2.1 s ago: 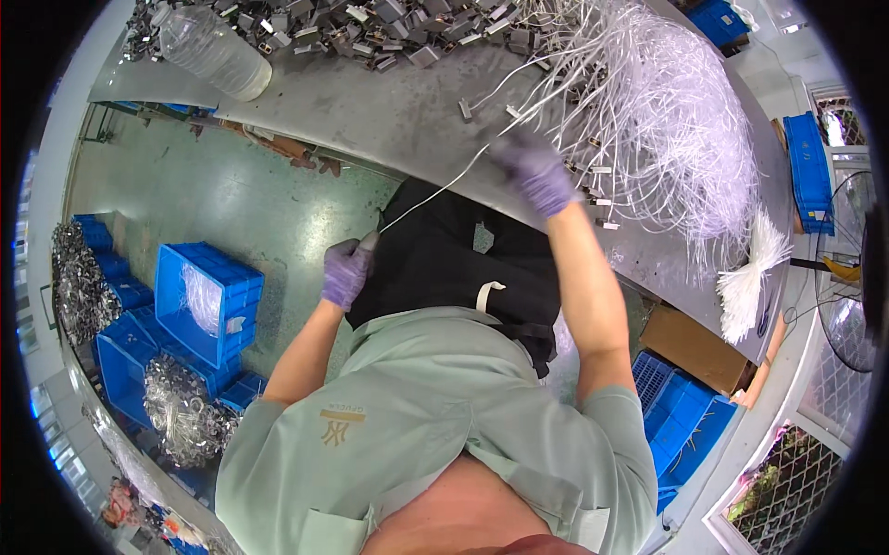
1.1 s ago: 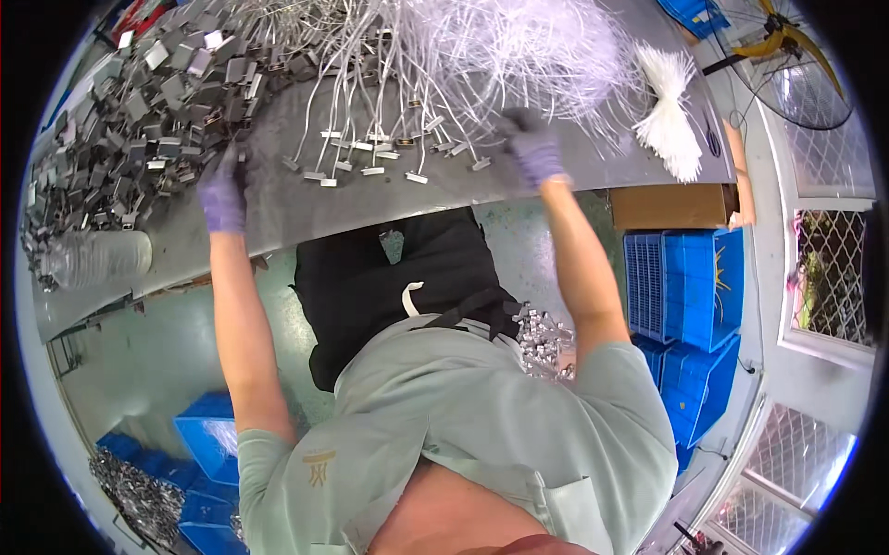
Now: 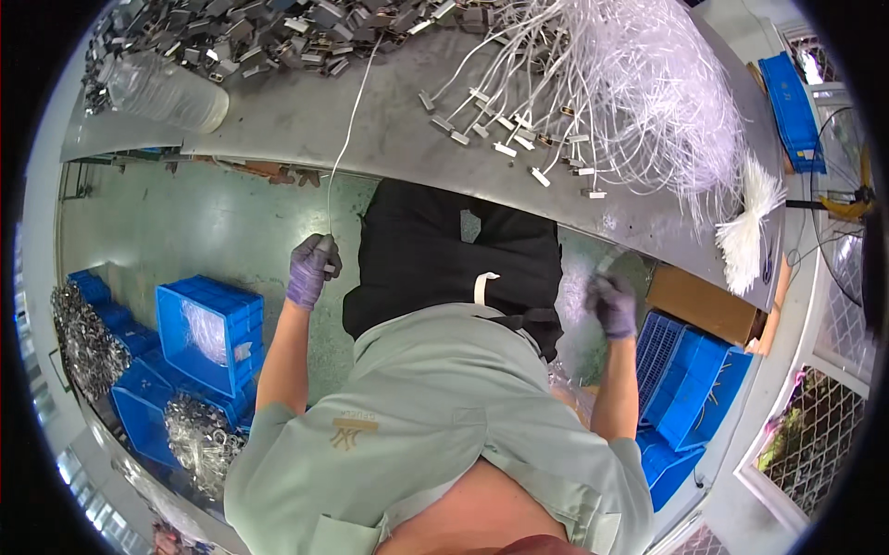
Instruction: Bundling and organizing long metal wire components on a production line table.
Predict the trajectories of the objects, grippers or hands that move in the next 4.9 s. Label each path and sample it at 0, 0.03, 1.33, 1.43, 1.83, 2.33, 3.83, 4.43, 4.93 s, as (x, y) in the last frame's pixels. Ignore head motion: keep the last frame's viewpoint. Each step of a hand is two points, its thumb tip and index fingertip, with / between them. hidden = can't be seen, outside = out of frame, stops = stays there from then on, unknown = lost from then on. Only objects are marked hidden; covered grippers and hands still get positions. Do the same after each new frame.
single long metal wire: (349, 136) (346, 137) (395, 160) (395, 163) (408, 139) (460, 143) hidden hidden hidden
left hand: (327, 236)/(332, 253) (326, 239)/(331, 255) (331, 299)/(331, 316) (336, 295)/(336, 311) (354, 259)/(352, 284) (374, 240)/(375, 260) (487, 60)/(466, 40) (526, 73)/(499, 72) (530, 81)/(496, 62)
right hand: (604, 286)/(599, 282) (583, 273)/(578, 268) (449, 99)/(440, 101) (419, 123)/(412, 127) (396, 155)/(391, 160) (409, 192)/(408, 194) (568, 100)/(584, 91) (518, 91)/(535, 91) (613, 98)/(608, 98)

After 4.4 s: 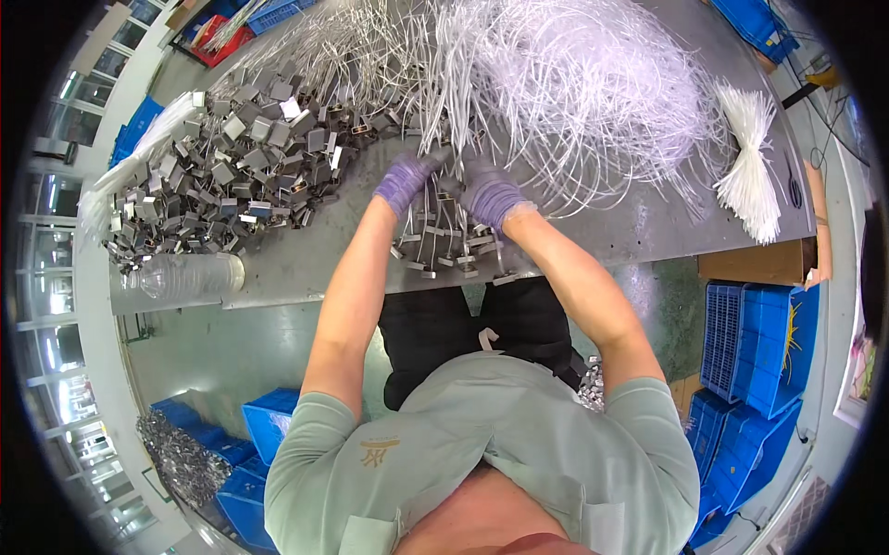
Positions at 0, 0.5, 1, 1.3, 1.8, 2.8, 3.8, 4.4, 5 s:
bundle of long metal wires with square end plates: (449, 139) (451, 133) (450, 133) (446, 127) (437, 130) (370, 182) (267, 224) (301, 196) (325, 122)
left hand: (447, 155)/(434, 158) (461, 154)/(431, 147) (454, 154)/(442, 156) (463, 148)/(450, 154) (443, 153)/(429, 147) (373, 245)/(373, 202) (316, 258)/(306, 229) (346, 191)/(314, 146) (370, 70)/(364, 50)
right hand: (445, 179)/(465, 165) (537, 130)/(537, 129) (473, 168)/(476, 160) (456, 187)/(463, 180) (471, 181)/(468, 173) (427, 117)/(409, 131) (663, 97)/(645, 99) (518, 34)/outside (248, 98)/(271, 33)

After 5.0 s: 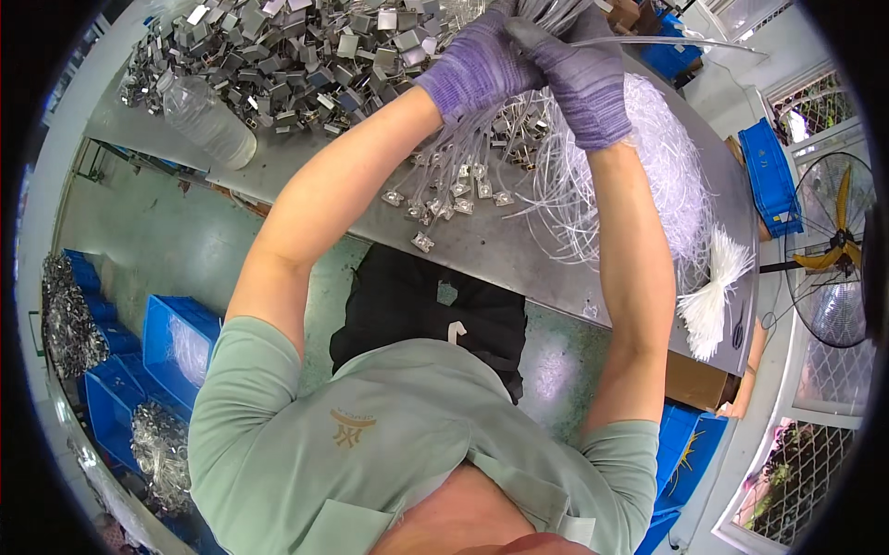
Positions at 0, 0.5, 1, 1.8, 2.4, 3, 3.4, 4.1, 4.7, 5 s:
bundle of long metal wires with square end plates: (497, 76) (530, 37) (505, 68) (470, 116) (480, 110) (477, 106) (530, 50) (552, 51) (538, 54) (557, 57)
left hand: (524, 67)/(527, 51) (588, 38)/(593, 11) (573, 26)/(573, 2) outside (571, 23)/(547, 11) (579, 19)/(550, 1) (587, 47)/(572, 37) (602, 62)/(593, 54) (588, 74)/(582, 64) (597, 76)/(587, 65)
right hand: (513, 21)/outside outside outside (519, 136)/(516, 127) (444, 235)/(439, 213) (530, 175)/(521, 158) unknown

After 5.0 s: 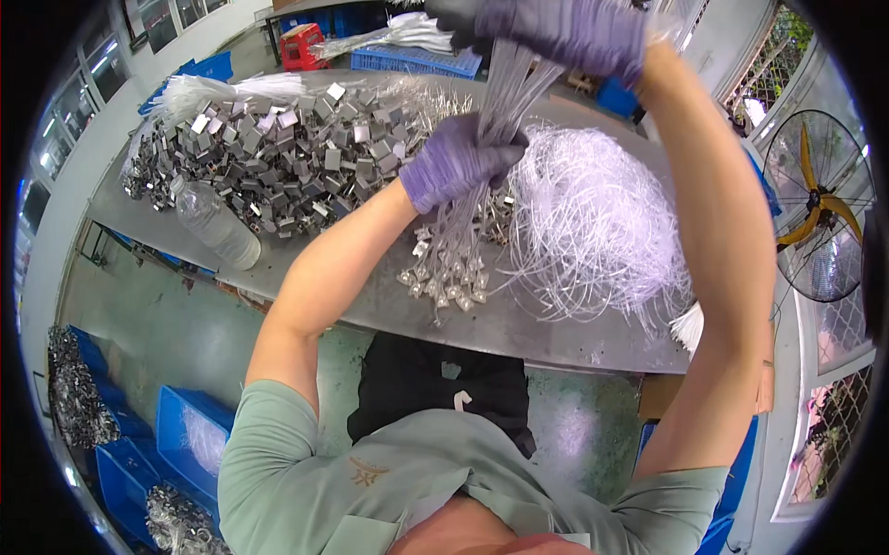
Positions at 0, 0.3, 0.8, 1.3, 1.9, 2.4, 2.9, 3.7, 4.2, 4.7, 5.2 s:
bundle of long metal wires with square end plates: (489, 153) (476, 166) (460, 190) (448, 195) (457, 194) (486, 167) (475, 180) (495, 131) (477, 172) (483, 173) (487, 167)
white tie strip: hidden hidden hidden hidden hidden hidden (499, 197) (406, 164) (420, 180) (453, 189) (480, 179)
left hand: (527, 154)/(521, 145) (514, 155)/(509, 142) (486, 189)/(483, 172) (464, 181)/(464, 174) (466, 180)/(469, 169) (496, 197)/(492, 183) (485, 210)/(490, 185) (475, 165)/(487, 155) (449, 164)/(488, 180) (461, 174)/(463, 178) (472, 187)/(474, 161)
right hand: outside/(493, 35) (439, 14)/(471, 8) (724, 209)/(721, 204) (679, 344)/(680, 347) (676, 336)/(677, 340) (609, 254)/(610, 253) (518, 193)/(523, 203) (430, 186)/(429, 172) (559, 142)/(533, 146) (458, 163)/(455, 167) (504, 168)/(499, 171)

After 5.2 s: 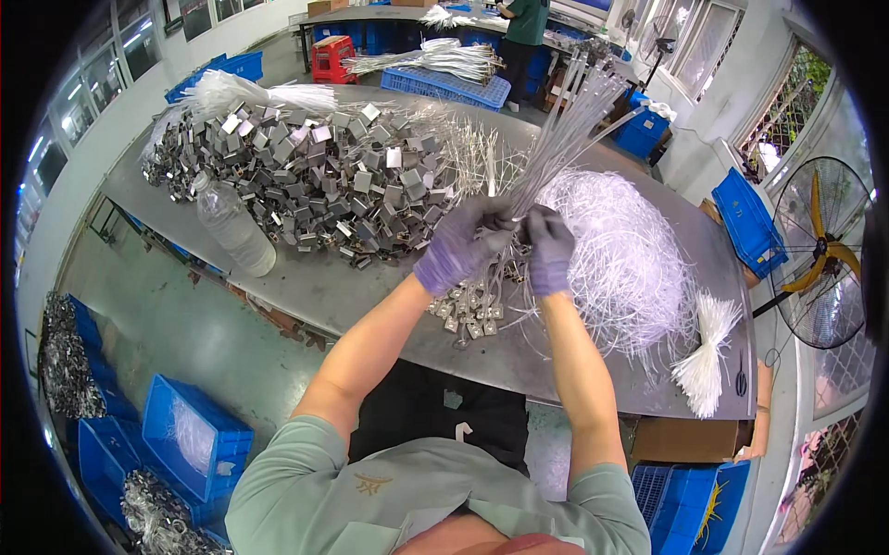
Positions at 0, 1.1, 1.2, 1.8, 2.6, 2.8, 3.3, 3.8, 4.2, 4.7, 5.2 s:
bundle of long metal wires with square end plates: (517, 211) (521, 204) (521, 204) (525, 201) (516, 205) (513, 203) (509, 206) (507, 208) (507, 211) (497, 215) (490, 216)
white tie strip: (508, 222) (488, 226) (488, 226) (495, 216) (496, 213) (498, 212) (500, 212) (495, 213) (494, 217) (497, 230) (483, 227)
left hand: (502, 230)/(506, 204) (494, 229)/(492, 210) (498, 232)/(493, 209) (491, 210)/(486, 198) (457, 218)/(460, 202) (470, 222)/(466, 185) (493, 220)/(500, 208) (479, 217)/(486, 200) (463, 226)/(461, 214) (440, 199)/(462, 204) (462, 237)/(464, 254)
right hand: (532, 212)/(526, 215) (506, 242)/(503, 217) (507, 243)/(505, 218) (508, 216)/(510, 197) (513, 227)/(519, 227) (513, 227)/(518, 227) (515, 224)/(517, 219) (507, 225)/(524, 225) (517, 224)/(535, 227) (513, 250)/(518, 243) (499, 242)/(497, 231)

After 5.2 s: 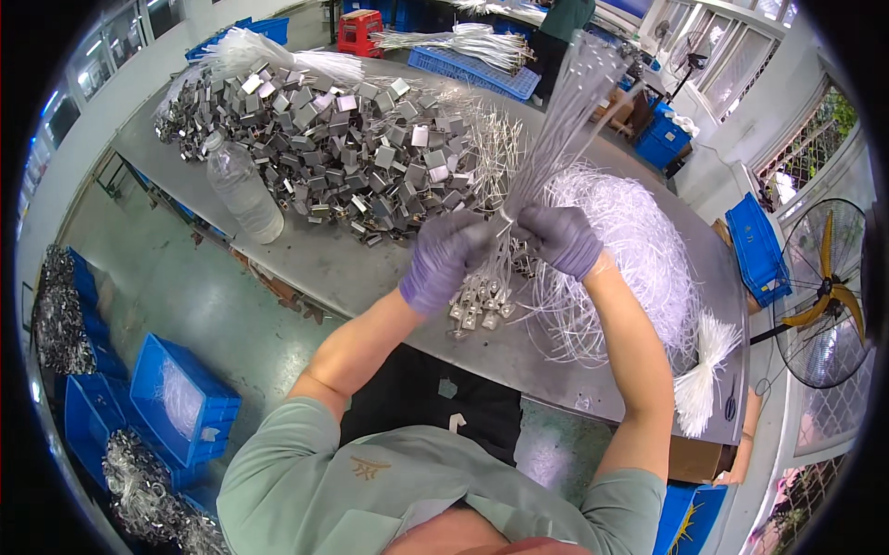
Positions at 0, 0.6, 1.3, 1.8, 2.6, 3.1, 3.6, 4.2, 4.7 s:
bundle of long metal wires with square end plates: (514, 208) (525, 208) (528, 206) (521, 210) (530, 194) (534, 201) (527, 216) (659, 357) (653, 500)
white tie strip: (506, 218) (518, 238) (526, 226) (514, 234) (509, 210) (519, 224) (508, 235) (675, 374) (646, 497)
left hand: (485, 226)/(483, 244) (511, 243)/(525, 215) (516, 246)/(526, 238) (509, 239)/(507, 217) (509, 215)/(500, 191) (510, 234)/(512, 217) (493, 243)/(498, 236) (428, 295)/(433, 288) (447, 322)/(449, 319)
right hand: (519, 235)/(517, 223) (524, 258)/(527, 250) (551, 233)/(541, 219) (548, 283)/(541, 281) (522, 221)/(513, 202) (519, 235)/(520, 224) (530, 220)/(537, 200) (735, 350)/(738, 322) (666, 495)/(667, 492)

